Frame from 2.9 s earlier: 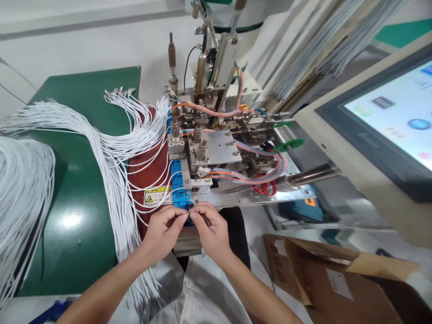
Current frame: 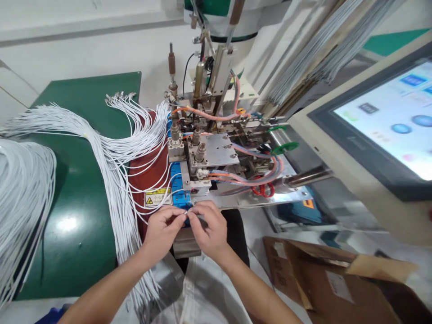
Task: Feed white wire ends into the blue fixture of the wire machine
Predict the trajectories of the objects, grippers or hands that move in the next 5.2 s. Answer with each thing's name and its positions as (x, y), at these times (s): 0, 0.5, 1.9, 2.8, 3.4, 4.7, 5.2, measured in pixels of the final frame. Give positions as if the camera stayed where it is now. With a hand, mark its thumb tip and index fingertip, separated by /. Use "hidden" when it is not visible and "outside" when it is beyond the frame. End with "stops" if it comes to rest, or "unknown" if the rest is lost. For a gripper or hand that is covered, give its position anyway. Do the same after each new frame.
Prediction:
white wire: (184, 214) (184, 221) (185, 211) (184, 208) (183, 208) (182, 209) (176, 192)
left hand: (184, 215)/(186, 217) (184, 221)/(185, 228) (181, 213)/(186, 214) (176, 208)/(180, 211) (175, 208)/(181, 211) (173, 214)/(179, 207) (155, 248)/(159, 250)
right hand: (192, 213)/(189, 216) (186, 216)/(190, 221) (194, 210)/(192, 216) (198, 208)/(196, 212) (197, 202)/(194, 208) (209, 197)/(205, 208) (218, 202)/(215, 217)

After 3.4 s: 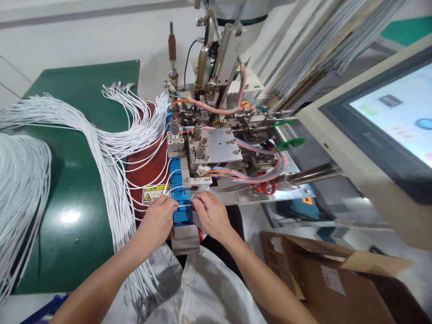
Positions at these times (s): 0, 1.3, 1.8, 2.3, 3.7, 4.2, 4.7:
white wire: (182, 205) (180, 206) (174, 189) stops
left hand: (173, 205)/(179, 208) (171, 211)/(178, 204) (153, 246)/(156, 248) unknown
right hand: (196, 200)/(194, 205) (209, 195)/(205, 206) (218, 200)/(215, 215) (222, 209)/(218, 225) (198, 217)/(196, 222) (196, 217)/(194, 222) (195, 219)/(192, 222)

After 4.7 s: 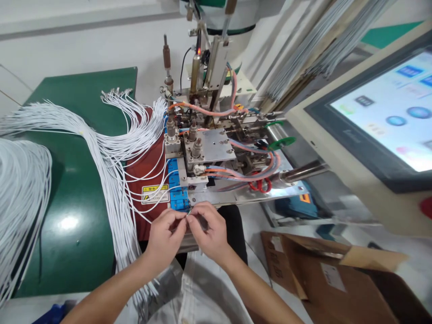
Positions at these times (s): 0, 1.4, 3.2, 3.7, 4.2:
white wire: (185, 216) (181, 209) (173, 189) stops
tied bundle of white wires: (101, 157) (101, 157) (101, 157) (100, 164) (99, 170)
left hand: (183, 219)/(188, 220) (176, 213)/(180, 209) unknown
right hand: (192, 216)/(190, 219) (195, 206)/(194, 211) (211, 201)/(208, 215) (151, 275)/(147, 240) (168, 240)/(157, 237)

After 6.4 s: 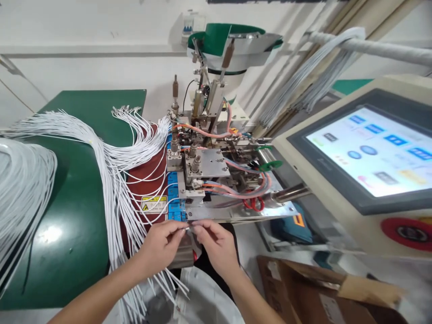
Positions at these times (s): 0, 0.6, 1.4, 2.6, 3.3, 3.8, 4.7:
white wire: (185, 229) (185, 219) (181, 220) (182, 219) (179, 215) (179, 216) (173, 199)
left hand: (182, 229)/(190, 228) (183, 222)/(187, 221) (180, 225)/(183, 227) (178, 224)/(179, 216) (169, 217)/(173, 220) (168, 219)/(173, 220) (163, 258)/(163, 265)
right hand: (198, 225)/(193, 226) (192, 220)/(189, 222) (188, 221)/(186, 225) (191, 218)/(189, 223) (192, 214)/(191, 220) (191, 210)/(192, 222) (209, 216)/(203, 228)

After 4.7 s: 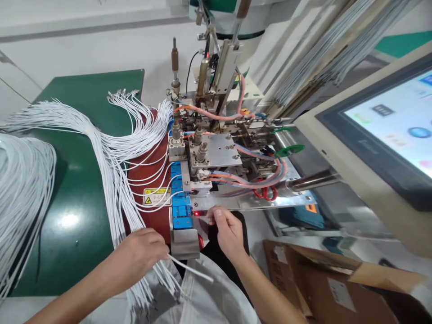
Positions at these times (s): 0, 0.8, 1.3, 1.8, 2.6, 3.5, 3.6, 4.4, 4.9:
white wire: (181, 265) (199, 230) (193, 226) (191, 222) (186, 221) (182, 210) (183, 210) (182, 209) (176, 192)
left hand: (167, 253)/(168, 260) (199, 231)/(201, 227) (191, 227)/(193, 220) (189, 224)/(191, 228) (184, 224)/(185, 227) (173, 211)/(179, 212) (173, 211)/(179, 212) (171, 213)/(179, 211) (165, 264)/(163, 264)
right hand: (217, 210)/(209, 222) (206, 224)/(202, 226) (200, 223)/(198, 226) (198, 222)/(195, 226) (191, 221)/(189, 229) (198, 208)/(195, 213) (197, 208)/(195, 214) (197, 201)/(198, 214) (218, 203)/(211, 215)

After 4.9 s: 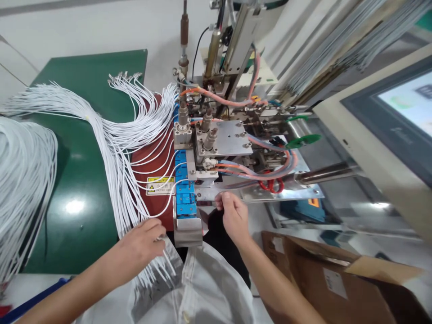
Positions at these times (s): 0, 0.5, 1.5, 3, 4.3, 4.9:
white wire: (164, 250) (203, 217) (194, 212) (191, 210) (186, 198) (186, 197)
left hand: (168, 250)/(166, 250) (194, 224)/(200, 211) (190, 213)/(193, 214) (188, 214)/(189, 219) (173, 200)/(179, 201) (173, 201)/(179, 198)
right hand: (224, 193)/(216, 204) (215, 216)/(209, 217) (202, 212)/(198, 214) (200, 209)/(196, 212) (202, 197)/(200, 203) (206, 189)/(204, 200)

